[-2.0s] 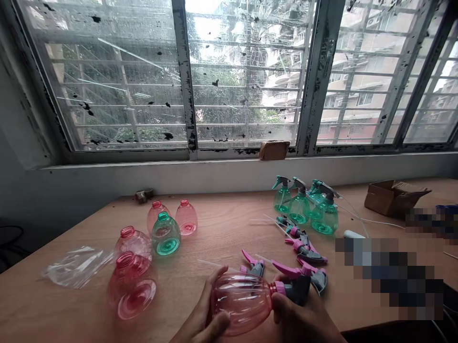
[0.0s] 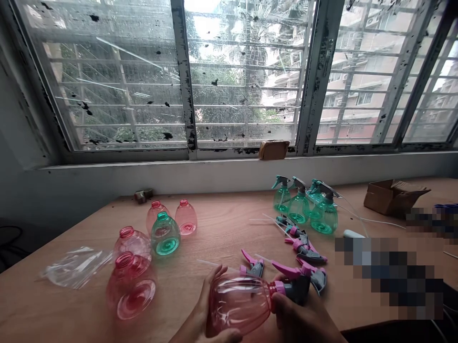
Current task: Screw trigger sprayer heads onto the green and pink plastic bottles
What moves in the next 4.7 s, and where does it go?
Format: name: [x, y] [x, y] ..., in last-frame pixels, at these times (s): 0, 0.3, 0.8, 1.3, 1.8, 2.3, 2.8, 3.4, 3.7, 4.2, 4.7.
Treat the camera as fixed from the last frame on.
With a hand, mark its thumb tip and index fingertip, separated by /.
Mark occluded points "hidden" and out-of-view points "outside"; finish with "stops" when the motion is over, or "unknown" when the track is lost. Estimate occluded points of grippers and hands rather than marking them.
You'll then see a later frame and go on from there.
pink plastic bottle: [239, 304] [240, 301] [239, 306] [239, 304] [239, 300] [240, 300] [241, 299] [245, 291] [244, 293] [243, 295] [247, 292]
pink and grey trigger sprayer head: [295, 287] [297, 288] [296, 287] [296, 288] [296, 288] [296, 289] [295, 285] [301, 283] [302, 287] [300, 287] [305, 282]
left hand: [235, 328]/[224, 267] [225, 307]/[226, 269] outside/[225, 267] [231, 342]/[220, 266] [238, 334]/[222, 263] [239, 336]/[224, 263] [237, 331]/[223, 263] [233, 323]/[220, 263] [220, 313]/[217, 258] [230, 330]/[220, 263] [224, 305]/[223, 264]
right hand: [272, 293]/[272, 304] [272, 293]/[270, 302] [272, 292]/[271, 305] [272, 294]/[271, 301] [272, 293]/[271, 302] [271, 294]/[273, 307] [271, 291]/[272, 295] [278, 287]/[275, 284] [277, 294]/[274, 287] [277, 293]/[273, 289] [276, 288]/[280, 310]

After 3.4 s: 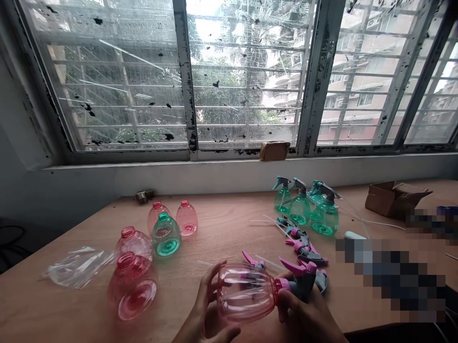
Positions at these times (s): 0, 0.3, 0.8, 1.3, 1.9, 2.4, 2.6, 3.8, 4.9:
pink plastic bottle: [245, 293] [245, 294] [243, 296] [247, 294] [244, 298] [246, 299] [247, 299] [273, 199] [273, 203]
pink and grey trigger sprayer head: [301, 284] [302, 289] [300, 288] [303, 285] [300, 292] [297, 280] [296, 277] [272, 179] [273, 182]
left hand: [233, 325]/[221, 264] [221, 314]/[217, 259] [231, 332]/[220, 264] [225, 306]/[224, 265] [223, 311]/[225, 269] [242, 336]/[226, 271] [246, 335]/[227, 271] [241, 339]/[232, 274] [226, 304]/[231, 274]
right hand: [278, 289]/[275, 285] [278, 295]/[274, 289] [277, 295]/[274, 290] [277, 290]/[280, 312] [277, 303]/[275, 296] [277, 285]/[286, 308] [276, 280]/[278, 296] [272, 186]/[277, 186] [266, 266]/[262, 243]

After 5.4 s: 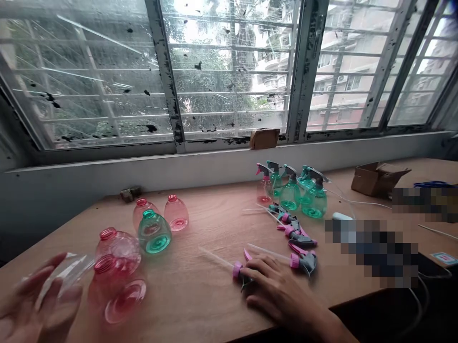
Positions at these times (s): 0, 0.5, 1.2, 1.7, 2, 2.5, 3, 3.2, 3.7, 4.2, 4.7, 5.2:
pink plastic bottle: [117, 292] [177, 278] [202, 274] [205, 274] [202, 272] [222, 283] [229, 284] [228, 284] [225, 285] [226, 285] [224, 278] [226, 289]
pink and grey trigger sprayer head: [247, 273] [264, 266] [283, 249] [285, 253] [294, 255] [272, 255] [279, 266] [281, 270] [282, 275] [281, 280] [279, 286] [277, 287]
right hand: [251, 303]/[237, 275] [263, 277]/[249, 260] [279, 248]/[277, 239] [289, 250]/[284, 246] [298, 252]/[294, 241] [293, 278]/[271, 264] [269, 263]/[263, 264] [269, 276]/[271, 302] [275, 302]/[263, 274] unknown

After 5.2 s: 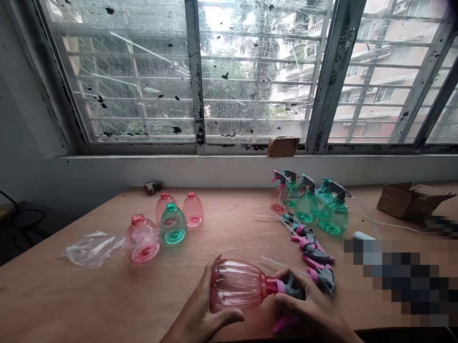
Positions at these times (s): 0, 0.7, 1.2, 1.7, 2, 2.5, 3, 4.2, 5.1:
left hand: [240, 312]/[222, 254] [234, 301]/[224, 254] [227, 291]/[225, 257] [225, 289]/[222, 256] [234, 316]/[222, 254] [235, 329]/[222, 255] [233, 318]/[220, 256] [235, 316]/[225, 259] [228, 297]/[220, 256]

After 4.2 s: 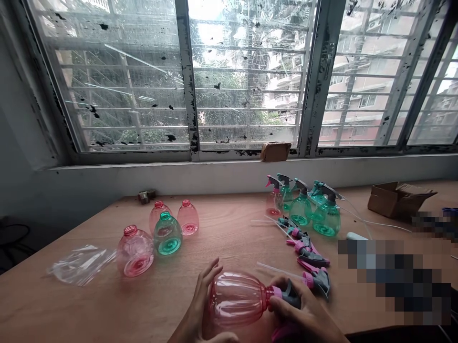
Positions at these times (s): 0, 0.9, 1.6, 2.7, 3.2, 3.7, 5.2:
pink plastic bottle: [238, 297] [237, 296] [236, 308] [236, 305] stops
left hand: [231, 328]/[221, 268] [225, 308]/[216, 265] [224, 329]/[222, 267] [226, 326]/[219, 265] [231, 335]/[216, 263] stops
right hand: [268, 299]/[270, 297] [269, 308]/[270, 299] [269, 306]/[270, 297] [269, 309]/[271, 299] [269, 310]/[271, 299] [268, 309]/[270, 299] [269, 304]/[270, 296]

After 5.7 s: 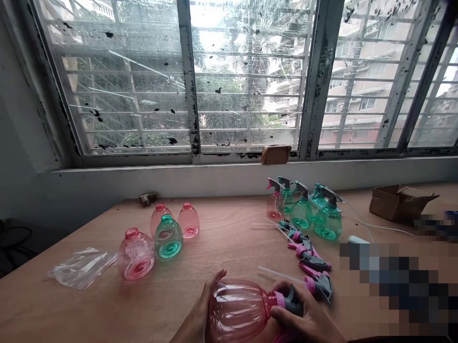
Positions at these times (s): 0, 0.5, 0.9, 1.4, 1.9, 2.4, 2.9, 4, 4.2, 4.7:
left hand: outside/[223, 271] outside/[222, 272] [232, 330]/[225, 274] [224, 318]/[224, 274] [222, 314]/[226, 276] [219, 311]/[222, 272] [221, 329]/[224, 272] [219, 328]/[226, 273] [227, 336]/[223, 268] [222, 329]/[221, 270]

